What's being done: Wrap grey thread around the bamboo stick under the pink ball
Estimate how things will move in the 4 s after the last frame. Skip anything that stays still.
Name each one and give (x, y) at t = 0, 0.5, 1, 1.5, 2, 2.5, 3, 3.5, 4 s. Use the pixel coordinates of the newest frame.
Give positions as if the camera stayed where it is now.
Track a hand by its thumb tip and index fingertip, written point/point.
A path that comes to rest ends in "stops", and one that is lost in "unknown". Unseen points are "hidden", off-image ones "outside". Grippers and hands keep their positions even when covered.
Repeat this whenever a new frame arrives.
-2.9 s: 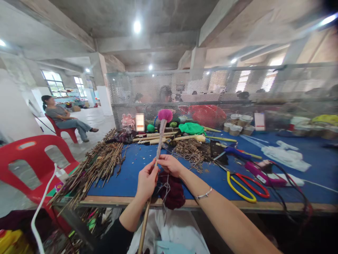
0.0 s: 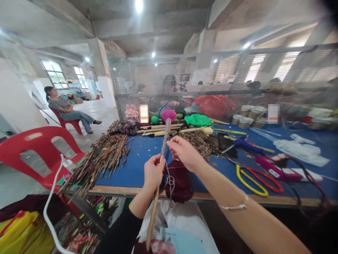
bamboo stick with pink ball: (160, 171) (157, 166) (157, 163) (162, 166) stops
grey thread: (170, 180) (170, 179) (174, 180) (174, 178) stops
left hand: (165, 159)/(163, 156) (163, 158)/(161, 155) (162, 156)/(154, 150) (166, 158)/(164, 162) stops
right hand: (167, 146)/(171, 152) (159, 153)/(164, 155) (160, 153)/(161, 153) (163, 151)/(164, 153) (163, 150)/(162, 152) (164, 149)/(163, 150) (165, 148)/(163, 150) (164, 149)/(164, 151) (162, 152)/(161, 153)

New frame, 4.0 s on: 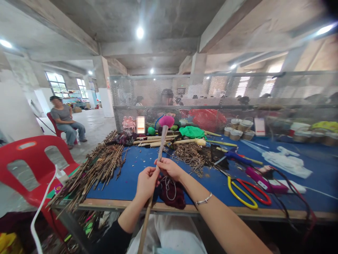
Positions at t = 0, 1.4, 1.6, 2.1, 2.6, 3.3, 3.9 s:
left hand: (160, 168)/(159, 172) (162, 171)/(158, 171) (159, 169)/(158, 173) (160, 169)/(158, 172) (163, 170)/(159, 171) (158, 168)/(157, 173) (157, 169)/(154, 166)
right hand: (156, 162)/(156, 164) (156, 164)/(159, 166) (156, 163)/(155, 164) (155, 164)/(156, 165) (155, 165)/(156, 165) (156, 162)/(156, 164) (157, 166)/(160, 171)

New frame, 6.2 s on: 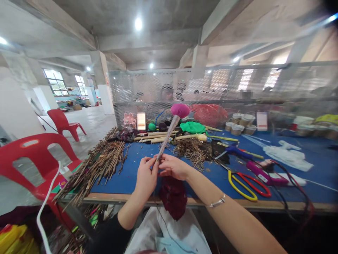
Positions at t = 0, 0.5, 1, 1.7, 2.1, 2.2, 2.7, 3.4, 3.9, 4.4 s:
bamboo stick with pink ball: (154, 169) (154, 169) (161, 169) (159, 172) stops
grey thread: (157, 205) (168, 182) (169, 181) (169, 181) (168, 181) (168, 182) (169, 183) stops
left hand: (157, 162)/(159, 159) (161, 163)/(159, 160) (168, 165)/(165, 166) (165, 163)/(163, 167) (166, 165)/(163, 166) (164, 164)/(164, 168) (164, 166)/(163, 167) (165, 167)/(155, 159) stops
right hand: (159, 166)/(156, 158) (161, 159)/(162, 159) (162, 160)/(163, 160) (163, 156)/(163, 157) (161, 157)/(162, 158) (162, 157)/(162, 159) (161, 160)/(161, 162) stops

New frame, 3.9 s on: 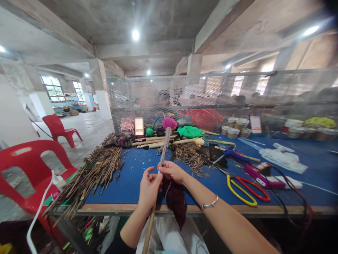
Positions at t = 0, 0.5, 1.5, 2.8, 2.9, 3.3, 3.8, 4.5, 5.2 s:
left hand: (162, 174)/(154, 168) (163, 174)/(153, 166) (163, 175)/(152, 165) (162, 172)/(161, 179) (160, 172)/(161, 179) (163, 175)/(162, 176) (163, 176)/(159, 175) (160, 173)/(161, 175) (157, 173)/(160, 178)

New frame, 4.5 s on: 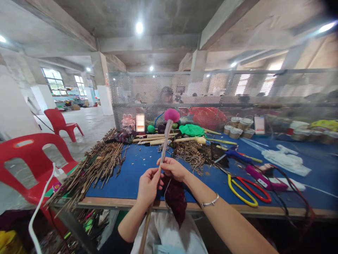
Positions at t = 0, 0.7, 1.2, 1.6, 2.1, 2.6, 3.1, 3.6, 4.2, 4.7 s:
bamboo stick with pink ball: (158, 174) (158, 180) (165, 157) (164, 155) (163, 162) (160, 162) (159, 165) (157, 163) (160, 162) (156, 164)
grey thread: (167, 187) (168, 187) (172, 174) (173, 168) (170, 176) (170, 180) (170, 181) (168, 180) (170, 178) (170, 178)
left hand: (161, 170)/(162, 171) (159, 170)/(160, 175) (169, 143)/(165, 152) (169, 151)/(164, 155) (168, 154)/(163, 157) (168, 156)/(163, 158) (167, 152)/(164, 152) (165, 151)/(164, 155) stops
right hand: (160, 165)/(159, 164) (160, 163)/(162, 164) (163, 145)/(167, 147) (162, 146)/(164, 148) (161, 149)/(163, 150) (164, 148)/(167, 150) (162, 149)/(164, 152) (161, 149)/(160, 149) stops

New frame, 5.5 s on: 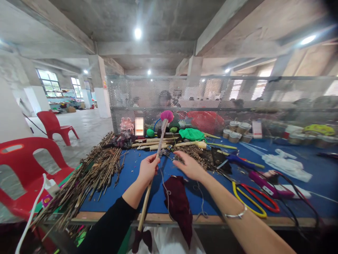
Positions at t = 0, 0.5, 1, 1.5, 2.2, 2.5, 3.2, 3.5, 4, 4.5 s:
blue hot glue gun: (234, 159) (235, 158) (219, 138) (189, 158) (189, 156) (187, 158) (188, 158) (191, 157) (247, 138) (239, 158)
left hand: (162, 158)/(161, 155) (164, 158)/(162, 158) (164, 161)/(163, 157) (168, 163)/(168, 159) stops
right hand: (176, 160)/(175, 154) (238, 160)/(239, 162) (212, 146)/(209, 147) (189, 163)/(186, 164) (189, 161)/(188, 166) (189, 163)/(189, 168) (189, 163)/(191, 170) (192, 164)/(189, 166) (244, 145)/(245, 142) (218, 147)/(224, 149)

